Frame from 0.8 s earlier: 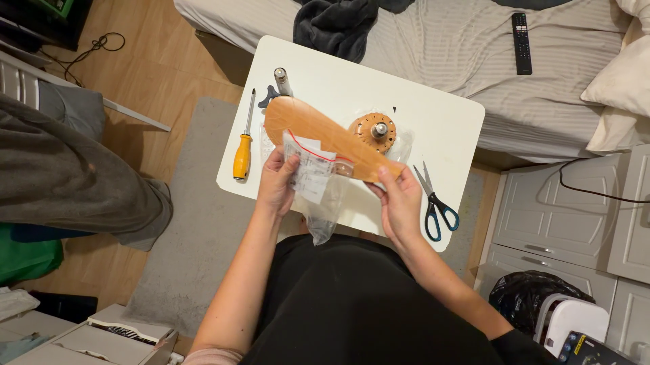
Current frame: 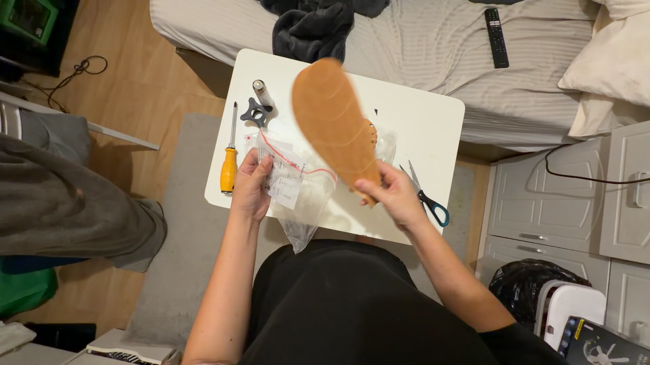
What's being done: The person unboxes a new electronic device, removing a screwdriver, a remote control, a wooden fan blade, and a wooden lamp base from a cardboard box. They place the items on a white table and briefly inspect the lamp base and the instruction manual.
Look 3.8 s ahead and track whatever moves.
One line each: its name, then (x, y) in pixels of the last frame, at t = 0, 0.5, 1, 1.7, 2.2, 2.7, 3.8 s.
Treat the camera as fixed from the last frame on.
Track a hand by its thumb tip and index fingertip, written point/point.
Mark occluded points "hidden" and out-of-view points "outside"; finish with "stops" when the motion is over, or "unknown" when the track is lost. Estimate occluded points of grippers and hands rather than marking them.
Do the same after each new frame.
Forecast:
stack of wooden fan blades: (333, 127) hidden (475, 99) (451, 103) (468, 99) stops
clear zip bag with red seal: (298, 195) (314, 195) (339, 197) (380, 200) (387, 197) (391, 195) (314, 188)
white instruction sheet: (283, 177) (299, 173) (320, 178) (360, 184) (364, 182) (367, 176) (411, 122)
left hand: (268, 160)/(270, 155) (289, 157)/(291, 155) (309, 164)/(310, 163) (355, 168)/(353, 169) (358, 168)/(357, 169) (362, 163)/(362, 163) (283, 168)/(277, 162)
right hand: (358, 183)/(355, 170) (414, 145)/(410, 129) (428, 138)/(425, 134) (411, 136)/(420, 123) (406, 145)/(415, 124) (413, 132)/(418, 121) (439, 109)/(433, 112)

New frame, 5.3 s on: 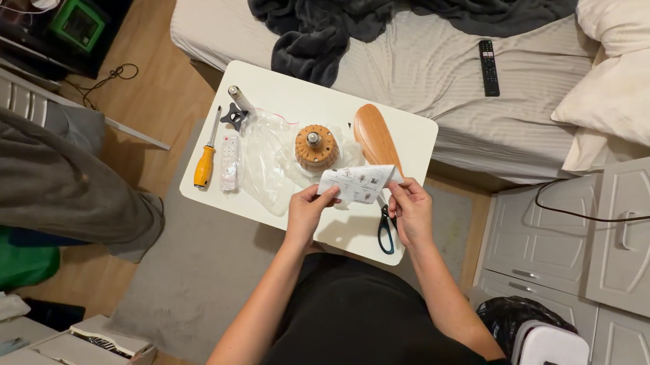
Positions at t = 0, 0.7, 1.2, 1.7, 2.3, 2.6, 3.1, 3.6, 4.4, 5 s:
white instruction sheet: (356, 184) (353, 173) (349, 204) (365, 182) (381, 191) (383, 196) (385, 197) stops
left hand: (335, 189)/(339, 188) (317, 160)/(316, 150) (352, 179)/(358, 169) (334, 181)/(345, 177) (348, 200)/(364, 201) (351, 204)/(366, 204) (351, 203)/(368, 202) (350, 206)/(367, 206) stops
right hand: (393, 184)/(392, 184) (387, 193)/(404, 154) (365, 202)/(369, 182) (384, 163)/(378, 150) (412, 169)/(397, 163) (415, 173)/(399, 167) stops

